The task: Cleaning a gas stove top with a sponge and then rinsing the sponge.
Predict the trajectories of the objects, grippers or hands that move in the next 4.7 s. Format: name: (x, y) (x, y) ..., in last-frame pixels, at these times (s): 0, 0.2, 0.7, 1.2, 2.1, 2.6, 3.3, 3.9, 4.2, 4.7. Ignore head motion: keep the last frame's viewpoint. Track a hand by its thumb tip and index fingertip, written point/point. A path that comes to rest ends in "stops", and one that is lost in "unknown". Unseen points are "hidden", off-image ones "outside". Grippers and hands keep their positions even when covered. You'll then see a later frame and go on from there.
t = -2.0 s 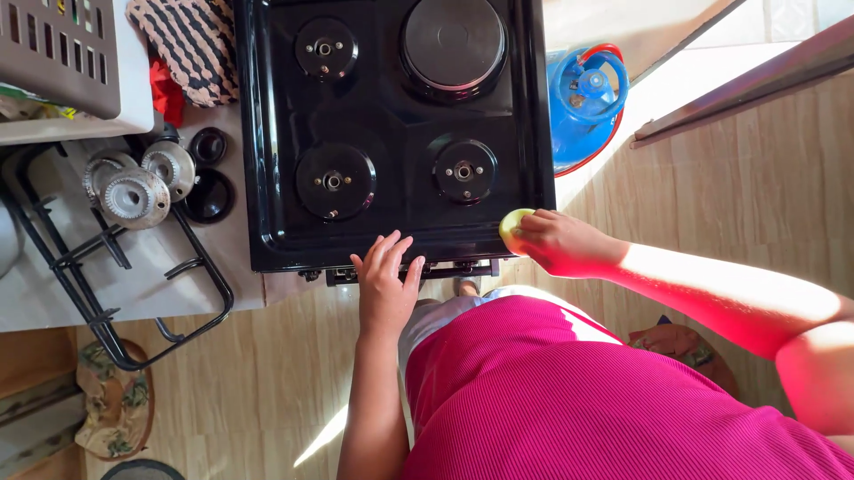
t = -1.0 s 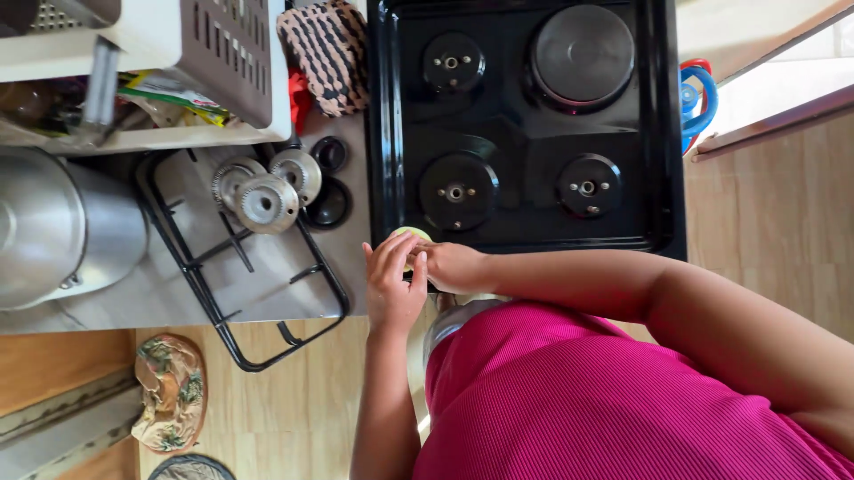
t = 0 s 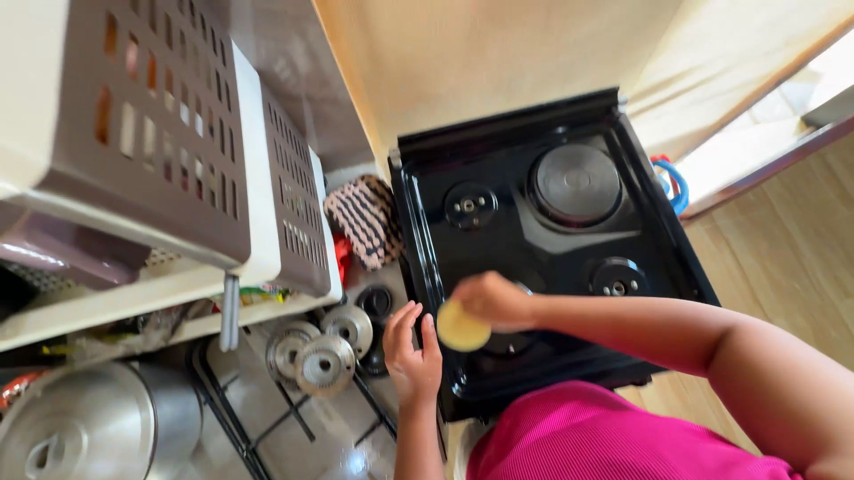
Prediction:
round yellow sponge: (462, 325) (454, 183) (425, 115) (426, 131) (580, 78) (555, 103) (470, 122) (431, 153) (432, 197) (473, 140)
left hand: (430, 317)/(420, 306) (449, 302)/(433, 287) (472, 278)/(454, 261) (471, 277)/(456, 262) (467, 276)/(454, 263) (473, 273)/(463, 261) (464, 282)/(454, 269) (445, 289)/(436, 277) stops
right hand: (467, 308)/(457, 306) (466, 178)/(465, 171) (425, 144)/(407, 127) (424, 155)/(408, 139) (575, 95)/(568, 82) (562, 97)/(561, 91) (482, 117)/(483, 116) (444, 172)/(429, 153) (446, 214)/(426, 196) (490, 147)/(464, 136)

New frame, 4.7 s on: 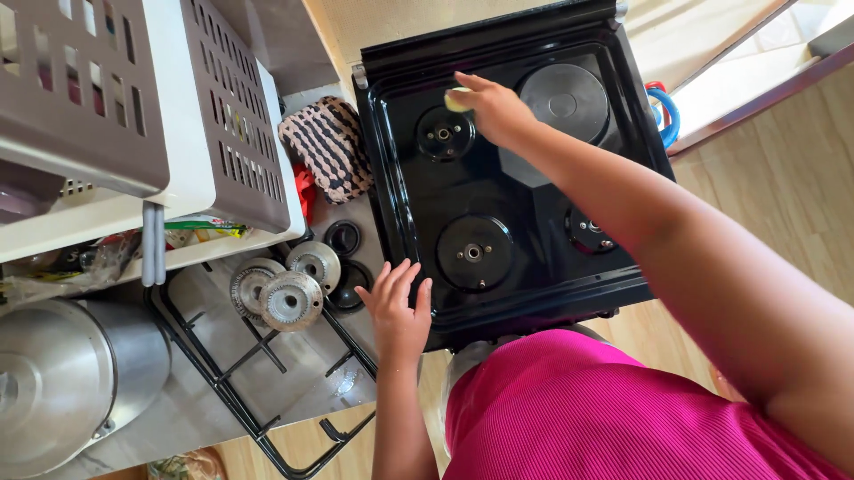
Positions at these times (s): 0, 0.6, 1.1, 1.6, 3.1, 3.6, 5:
round yellow sponge: (460, 100) (460, 128) (451, 96) (421, 140) (522, 265) (528, 242) (439, 287)
left hand: (427, 282)/(416, 267) (429, 289)/(419, 273) (429, 299)/(418, 284) (415, 308)/(404, 294) (441, 300)/(433, 283) (440, 308)/(433, 291) (448, 426)/(443, 416)
right hand: (480, 110)/(450, 95) (469, 155)/(445, 133) (465, 112)/(448, 96) (424, 168)/(416, 142) (551, 258)/(521, 252) (550, 274)/(517, 252) (460, 315)/(434, 302)

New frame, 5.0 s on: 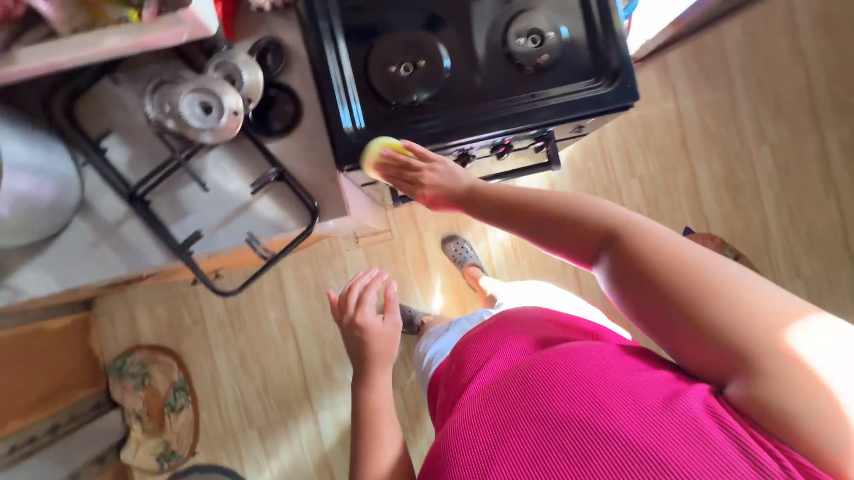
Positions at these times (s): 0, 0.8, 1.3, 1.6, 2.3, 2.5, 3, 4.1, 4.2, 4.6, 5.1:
round yellow sponge: (384, 157) (597, 147) (553, 145) (531, 149) (530, 150) (531, 148) (520, 159) (513, 147) (540, 135) (579, 125) (537, 121)
left hand: (392, 287)/(386, 277) (456, 246)/(453, 234) (467, 227)/(462, 216) (462, 231)/(458, 220) (451, 234)/(447, 223) (448, 237)/(445, 226) (452, 237)/(448, 225) (441, 238)/(437, 226) (441, 238)/(438, 225) (441, 242)/(438, 229) (427, 251)/(424, 238)
right hand: (408, 189)/(379, 172) (600, 151)/(599, 153) (576, 148)/(560, 143) (549, 136)/(537, 125) (540, 137)/(534, 130) (547, 133)/(543, 128) (526, 164)/(517, 158) (536, 142)/(528, 137) (560, 135)/(552, 131) (584, 122)/(581, 123) (527, 123)/(527, 120)

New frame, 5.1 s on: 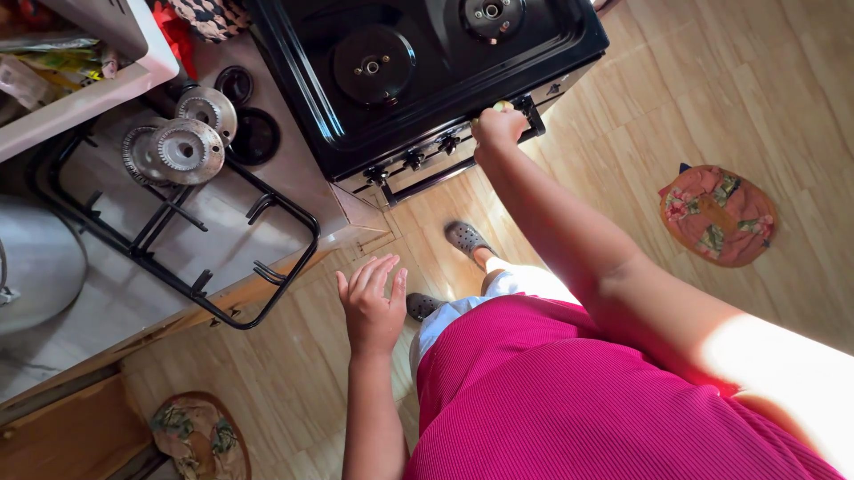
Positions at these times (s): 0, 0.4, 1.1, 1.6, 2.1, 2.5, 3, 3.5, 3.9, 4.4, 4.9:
round yellow sponge: (500, 108) (441, 137) (458, 130) (444, 135) (441, 144) (450, 107) (428, 135) (417, 120) (418, 115) (359, 146) (350, 150)
left hand: (403, 273)/(397, 260) (399, 274)/(394, 261) (391, 281)/(385, 269) (396, 281)/(390, 268) (401, 280)/(393, 266) (385, 291)/(375, 280) (382, 288)/(371, 276) (377, 291)/(367, 278) (376, 292)/(366, 280) (374, 291)/(364, 279) (371, 297)/(359, 287)
right hand: (490, 111)/(490, 108) (470, 106)/(468, 116) (467, 114)/(464, 108) (442, 103)/(445, 114) (443, 119)/(436, 124) (454, 90)/(452, 88) (437, 127)/(431, 123) (431, 117)/(427, 116) (431, 106)/(430, 107) (373, 136)/(372, 135) (360, 144)/(350, 143)

